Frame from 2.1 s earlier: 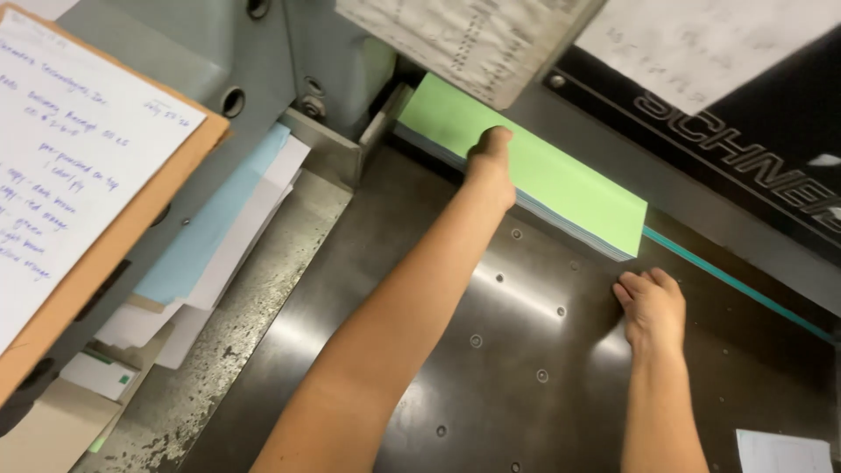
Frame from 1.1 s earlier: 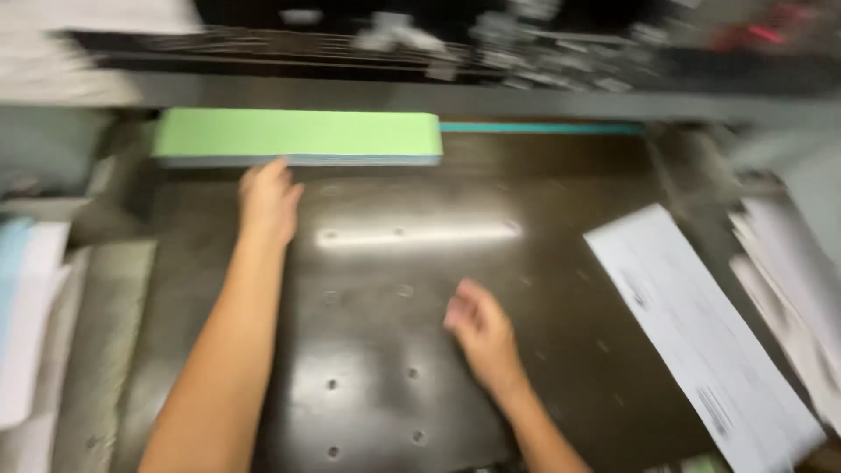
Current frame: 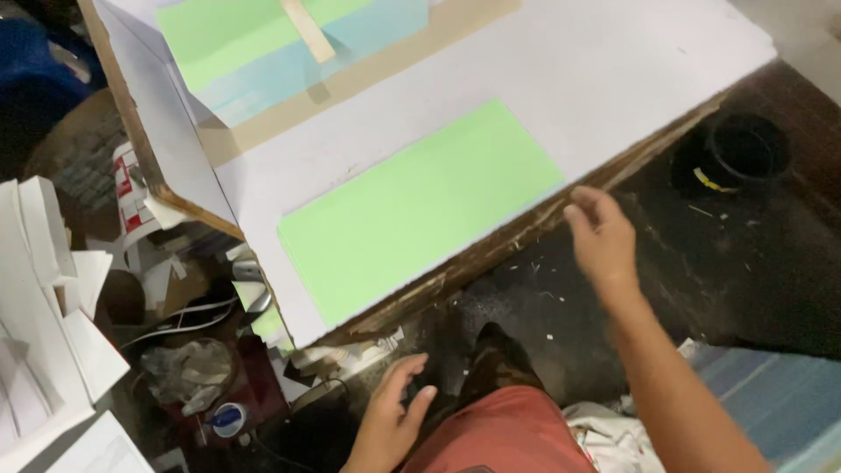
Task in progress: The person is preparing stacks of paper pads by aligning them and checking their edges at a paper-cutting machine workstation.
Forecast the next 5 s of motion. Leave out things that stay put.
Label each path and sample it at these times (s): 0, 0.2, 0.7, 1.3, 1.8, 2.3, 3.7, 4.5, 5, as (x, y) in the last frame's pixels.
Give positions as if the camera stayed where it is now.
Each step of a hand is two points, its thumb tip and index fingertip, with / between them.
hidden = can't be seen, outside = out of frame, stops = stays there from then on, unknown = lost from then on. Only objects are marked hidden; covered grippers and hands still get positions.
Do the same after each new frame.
green-covered bundle of blue and white pads: (418, 210) (418, 210) (433, 239) (428, 226) (427, 239) (433, 231) (432, 223) stops
left hand: (432, 391)/(423, 362) (482, 346)/(475, 317) (528, 219)/(516, 202) (529, 169)/(505, 184) (511, 189)/(496, 181) (513, 183)/(504, 177) (496, 180)/(504, 180) (487, 177)/(474, 165) (490, 181)/(452, 157)
right hand: (570, 212)/(575, 197) (574, 203)/(583, 194) (560, 212)/(562, 209) (552, 200)/(546, 204) (579, 192)/(568, 184) (569, 187)/(549, 193) (567, 184)/(548, 183) (570, 188)/(551, 179) (570, 193)/(565, 163)

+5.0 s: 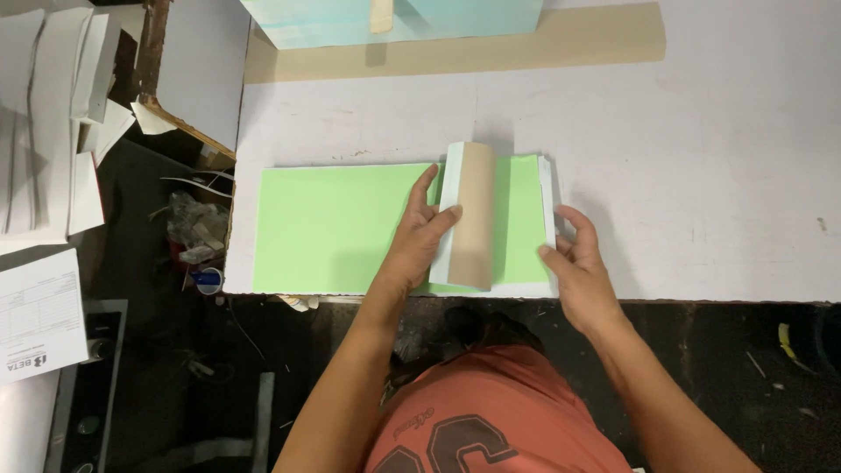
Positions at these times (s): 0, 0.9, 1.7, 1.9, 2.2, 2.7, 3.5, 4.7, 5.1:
green-covered bundle of blue and white pads: (397, 226) (406, 231) (409, 223) (410, 223) (410, 220) (414, 231) (395, 247) (687, 142) (453, 236)
left hand: (459, 211)/(434, 169) (373, 202)/(351, 149) (336, 188)/(317, 135) (336, 186)/(317, 132) (329, 179)/(314, 125) (379, 182)/(342, 127) (513, 246)/(476, 200) (607, 69)/(609, 54) (314, 234)/(326, 230)
right hand: (546, 247)/(555, 212) (556, 217)/(558, 193) (560, 195)/(545, 218) (550, 210)/(551, 235) (541, 225)/(557, 247) (543, 233)/(553, 250) (535, 243)/(535, 249) outside (584, 196)/(573, 193)

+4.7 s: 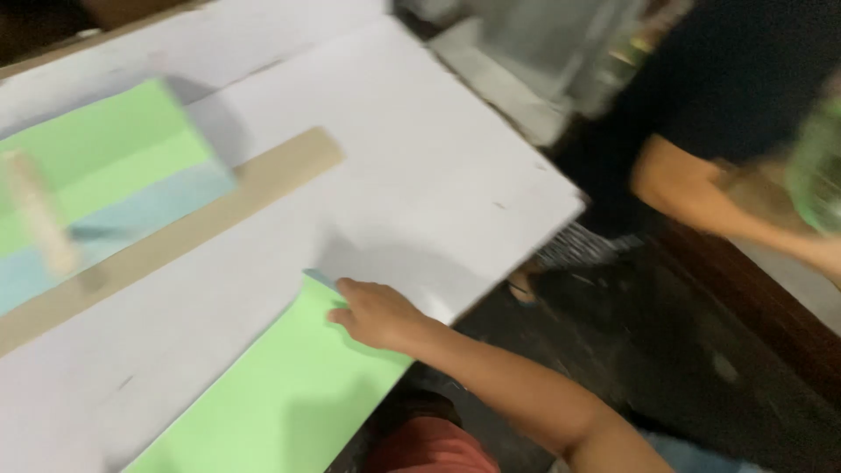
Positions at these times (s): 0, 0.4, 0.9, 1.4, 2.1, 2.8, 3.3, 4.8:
green-covered bundle of blue and white pads: (269, 401) outside outside outside outside outside outside outside
left hand: (195, 447)/(189, 439) outside outside outside outside outside outside outside
right hand: (332, 315)/(345, 295) outside outside outside outside outside outside (328, 459)/(293, 435)

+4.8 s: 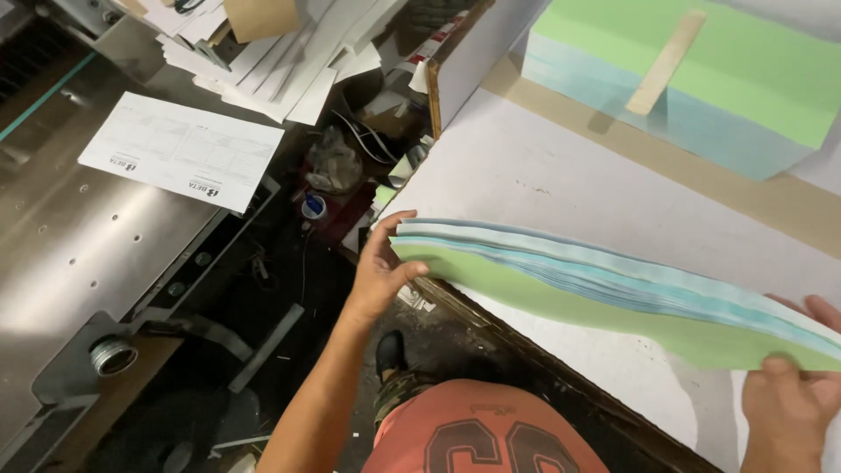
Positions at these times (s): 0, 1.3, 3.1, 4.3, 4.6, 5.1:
green-covered bundle of blue and white pads: (611, 296) (568, 256) (44, 433) outside outside outside
left hand: (429, 268)/(414, 214) (378, 252)/(380, 229) outside outside outside outside
right hand: (770, 353)/(804, 308) (727, 315)/(744, 303) (140, 386)/(148, 380) (28, 446)/outside outside outside

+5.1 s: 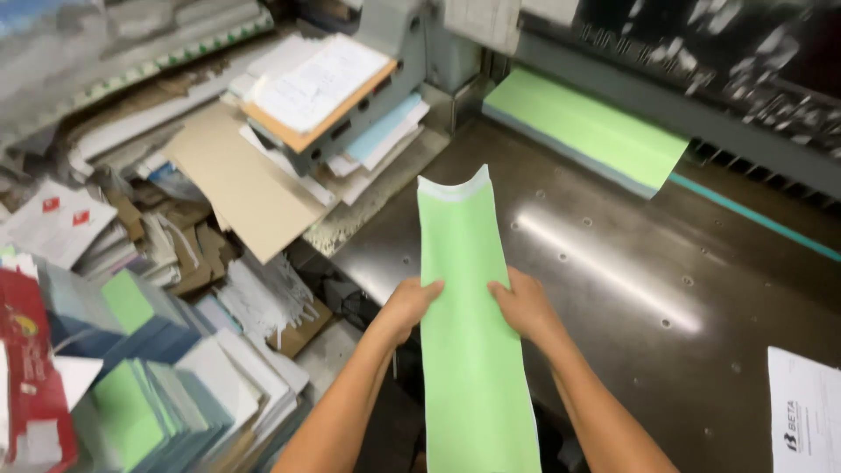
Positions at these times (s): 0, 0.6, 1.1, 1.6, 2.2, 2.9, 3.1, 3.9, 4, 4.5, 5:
green-covered bundle of blue and white pads: (470, 322) (498, 204) (503, 216) (505, 228) (509, 231) (506, 241) (509, 247) (457, 270) (473, 302) (483, 304) (486, 295)
left hand: (441, 281)/(448, 288) (446, 228)/(435, 189) (437, 245)/(445, 216) (444, 249)/(446, 229) (453, 269)/(447, 244) (445, 281)/(446, 265) (448, 287)/(448, 266) (463, 325)/(465, 324) (467, 338)/(476, 337) (467, 325)/(474, 330) (453, 313)/(463, 317)
right hand: (493, 282)/(495, 277) (541, 232)/(551, 198) (568, 228)/(547, 214) (562, 243)/(544, 223) (558, 261)/(549, 236) (543, 274)/(533, 258) (546, 274)/(533, 261) (504, 254)/(512, 237) (486, 268)/(496, 257) (664, 333)/(660, 323) (566, 363)/(572, 346)

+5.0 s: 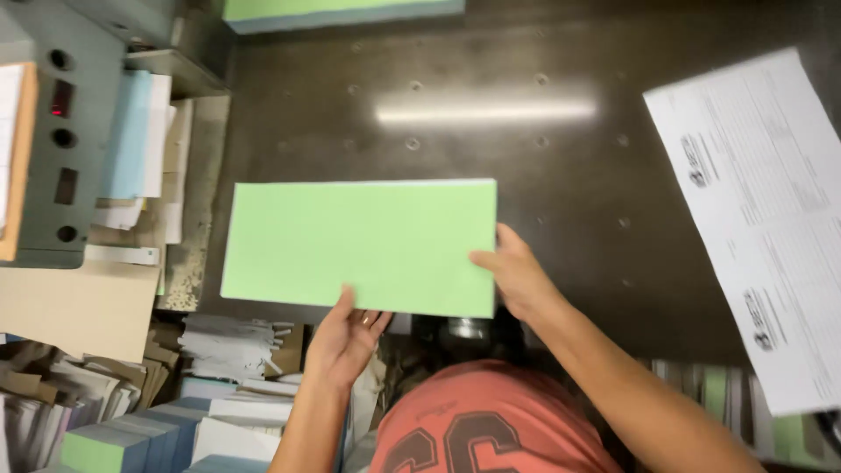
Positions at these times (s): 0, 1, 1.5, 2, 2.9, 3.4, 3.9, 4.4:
green-covered bundle of blue and white pads: (361, 246) (421, 266) (400, 254) (411, 242) (430, 246) (391, 249) stops
left hand: (345, 285)/(363, 277) (306, 248)/(320, 247) (268, 271)/(244, 231) (285, 261)/(275, 245) (281, 273)/(264, 258) (254, 287)/(234, 262) (276, 270)/(252, 243) (257, 217)/(258, 206)
right hand: (472, 254)/(472, 229) (526, 211)/(528, 210) (562, 246)/(586, 193) (568, 239)/(582, 221) (587, 250)/(597, 244) (573, 259)/(570, 246) (560, 251)/(588, 220) (550, 264)/(563, 246)

